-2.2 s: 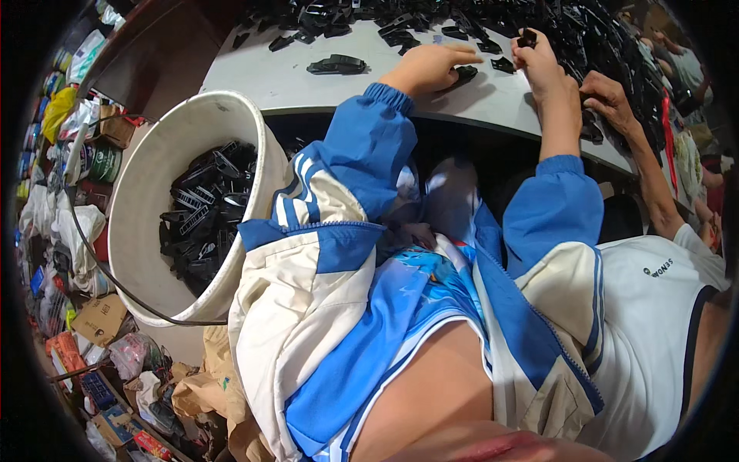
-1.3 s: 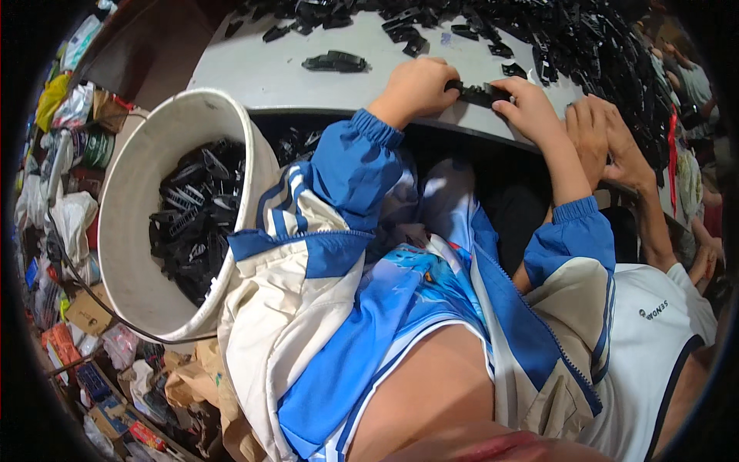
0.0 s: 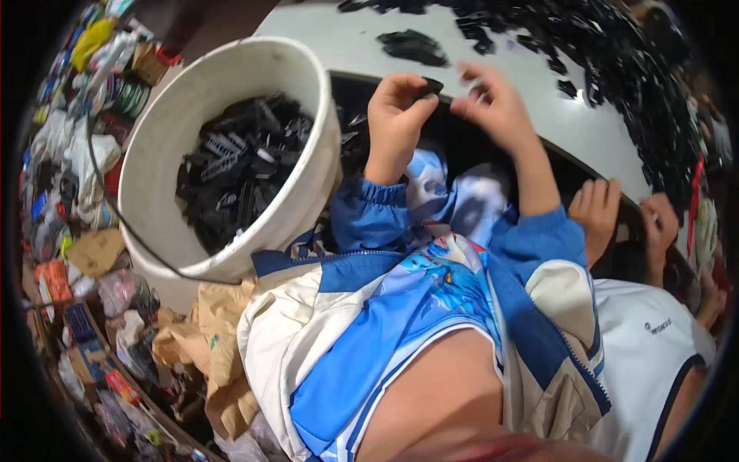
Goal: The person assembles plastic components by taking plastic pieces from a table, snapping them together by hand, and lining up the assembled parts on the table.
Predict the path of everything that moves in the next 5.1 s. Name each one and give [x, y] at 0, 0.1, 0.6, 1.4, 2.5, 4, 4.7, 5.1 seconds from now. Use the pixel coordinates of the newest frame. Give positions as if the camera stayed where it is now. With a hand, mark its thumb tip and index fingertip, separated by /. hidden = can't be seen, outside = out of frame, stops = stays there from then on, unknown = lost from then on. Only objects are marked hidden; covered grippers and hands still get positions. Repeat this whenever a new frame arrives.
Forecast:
long black plastic clip body: hidden hidden hidden [530, 95] [526, 83] [448, 56] stops
small black plastic cap: [430, 87] [476, 98] [577, 106] [578, 107] [538, 87] [474, 60] stops
small black plastic cap: hidden hidden hidden hidden hidden [487, 35] [511, 52] [529, 61]
left hand: [434, 98]/[421, 80] [474, 104]/[464, 87] [575, 55]/[594, 51] [528, 87]/[523, 70] [517, 94]/[524, 67] [416, 25]/[421, 6] [372, 5]/outside [382, 14]/outside
right hand: [446, 105]/[456, 66] [463, 126]/[468, 94] [575, 115]/[573, 106] [565, 112]/[571, 105] [522, 92]/[523, 79] [501, 50]/[477, 30] [517, 61]/[512, 51] [526, 68]/[534, 50]

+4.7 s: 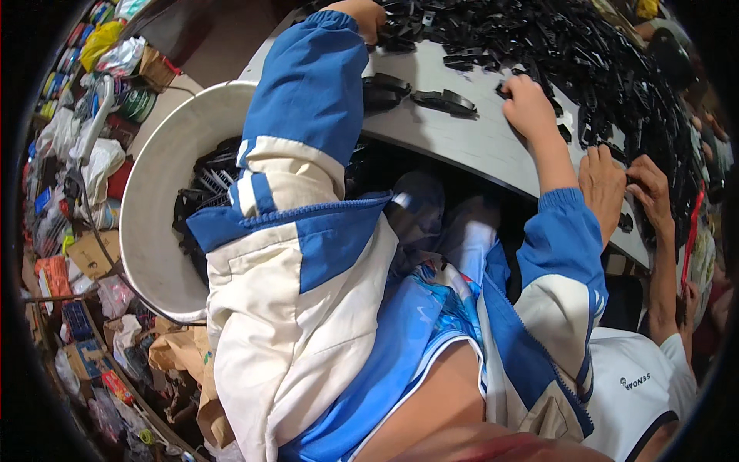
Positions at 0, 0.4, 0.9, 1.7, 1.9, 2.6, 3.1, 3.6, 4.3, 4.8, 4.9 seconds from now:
long black plastic clip body: hidden hidden hidden hidden hidden [527, 145] [529, 150] [520, 150] [515, 157] [423, 113] [424, 107]
small black plastic cap: [505, 90] [523, 100] [527, 99] [520, 97] [549, 97] [562, 143] [560, 149] [544, 151] [537, 162] [449, 114] [449, 108]
left hand: [364, 38]/[378, 21] [374, 48]/[381, 28] [381, 17]/[375, 5] [501, 16]/[497, 4] [527, 10]/[521, 11] [513, 146]/[517, 128] [505, 154]/[516, 134] [499, 153]/[515, 139] [502, 157]/[518, 143] [430, 218]/[413, 210] [431, 223]/[415, 215]
right hand: [510, 100]/[506, 89] [520, 107]/[529, 88] [521, 101]/[532, 92] [519, 105]/[524, 95] [534, 93]/[541, 90] [548, 137]/[557, 136] [550, 158]/[548, 134] [547, 162]/[543, 139] [539, 173]/[538, 153] [455, 121]/[444, 101] [452, 116]/[443, 97]

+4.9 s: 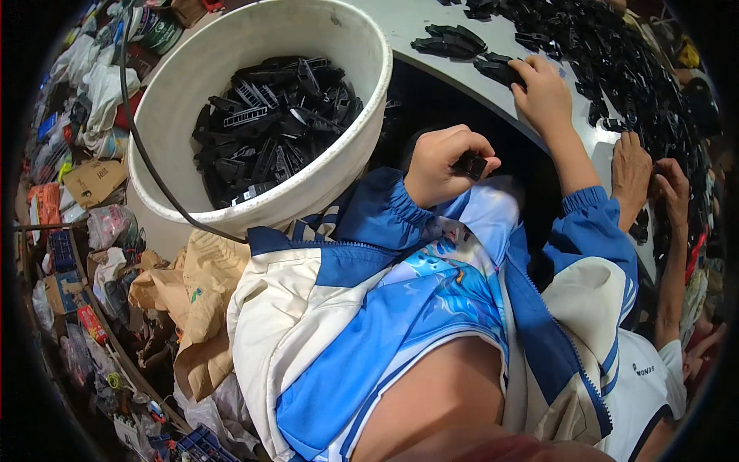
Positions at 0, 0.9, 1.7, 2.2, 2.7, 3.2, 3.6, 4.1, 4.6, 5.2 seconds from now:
long black plastic clip body: hidden hidden hidden [598, 157] [599, 161] [599, 156] [489, 93] [444, 62] [436, 53] [440, 52]
small black plastic cap: [470, 165] [577, 98] [620, 171] [617, 168] [616, 167] [605, 164] [520, 98] [470, 65] stops
left hand: [500, 168]/[487, 155] [564, 108]/[578, 78] [629, 100]/[632, 92] [584, 152]/[591, 141] [586, 152]/[594, 145] [586, 154]/[595, 150] [490, 203]/[501, 199] [468, 233]/[486, 232] [464, 206]/[480, 195] [596, 139]/[618, 124]
right hand: [516, 85]/[511, 66] [583, 112]/[576, 84] [610, 163]/[618, 159] [612, 175]/[620, 155] [610, 176]/[615, 159] [601, 171]/[605, 154] [528, 113]/[524, 87] [468, 70]/[465, 55] [463, 68]/[465, 49] [590, 175]/[606, 156]

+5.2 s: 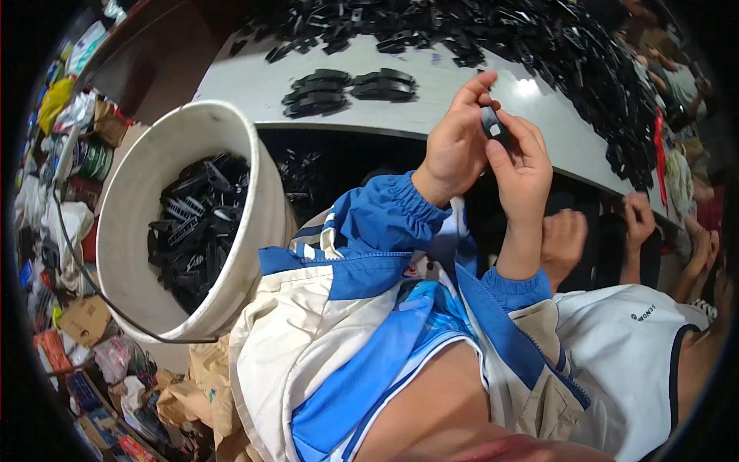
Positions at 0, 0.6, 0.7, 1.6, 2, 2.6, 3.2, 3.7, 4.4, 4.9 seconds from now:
long black plastic clip body: hidden hidden hidden hidden hidden [499, 116] [503, 110] [512, 130] [508, 122] [492, 131]
small black plastic cap: [493, 124] [516, 91] [516, 92] [521, 99] [523, 81] [535, 102] [511, 97] [551, 114] [532, 124] [515, 133]
left hand: [473, 109]/[494, 79] [478, 60]/[460, 42] [480, 59]/[462, 41] [491, 49]/[480, 35] [509, 35]/[480, 41] [500, 126]/[490, 111] [503, 126]/[486, 120] [502, 116]/[518, 107] [495, 125]/[495, 112] [479, 135]/[480, 120]
right hand: [490, 145]/[499, 117] [519, 95]/[520, 84] [519, 95]/[520, 84] [514, 103]/[524, 97] [519, 81]/[525, 89] [537, 119]/[524, 98] [510, 98]/[513, 102] [549, 123]/[544, 106] [532, 133]/[528, 117] [511, 137]/[507, 118]

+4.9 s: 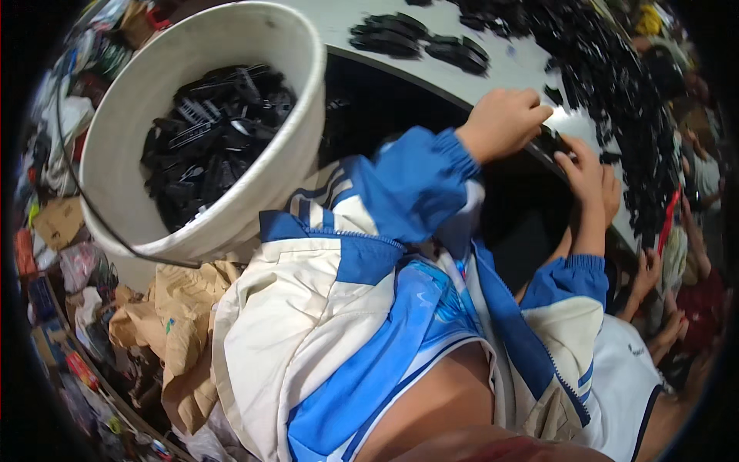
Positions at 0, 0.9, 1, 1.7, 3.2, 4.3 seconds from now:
long black plastic clip body: [545, 137] [444, 61] stops
small black plastic cap: [560, 148] [469, 70] stops
long black plastic clip body: hidden hidden hidden [591, 95] [556, 121] [560, 135]
small black plastic cap: hidden [404, 209] [410, 200] [590, 175] hidden [566, 138]
left hand: [534, 136]/[540, 123] [418, 194]/[427, 177] [423, 179]/[431, 162] [589, 101]/[591, 86] [544, 127]/[560, 109] [547, 128]/[555, 117]
right hand: [556, 150]/[557, 132] [464, 96]/[475, 76] [457, 107]/[472, 87] [620, 168]/[610, 164] [569, 133]/[569, 129] [576, 147]/[574, 130]

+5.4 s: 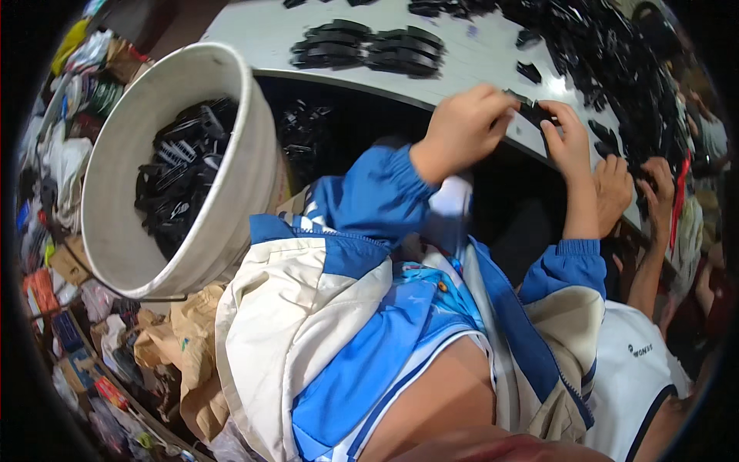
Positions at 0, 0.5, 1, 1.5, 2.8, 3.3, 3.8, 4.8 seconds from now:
long black plastic clip body: [517, 103] [468, 50] stops
small black plastic cap: [540, 115] [497, 53] stops
long black plastic clip body: hidden hidden hidden hidden [503, 92] [503, 99] [503, 107] [497, 111]
small black plastic cap: hidden [398, 181] [492, 130] [537, 126] [542, 113] [529, 107] [528, 109] [513, 118]
left hand: [507, 118]/[512, 105] [408, 198]/[418, 170] [488, 126]/[489, 117] [528, 31]/[523, 19] [486, 99]/[492, 83] [483, 107]/[489, 92] [481, 114]/[490, 98] [481, 114]/[494, 102]
right hand: [546, 121]/[541, 103] [495, 56]/[487, 41] [503, 129]/[493, 121] [544, 124]/[542, 115] [537, 121]/[543, 102] [536, 117]/[524, 92] [528, 114]/[525, 95] [512, 126]/[512, 105]

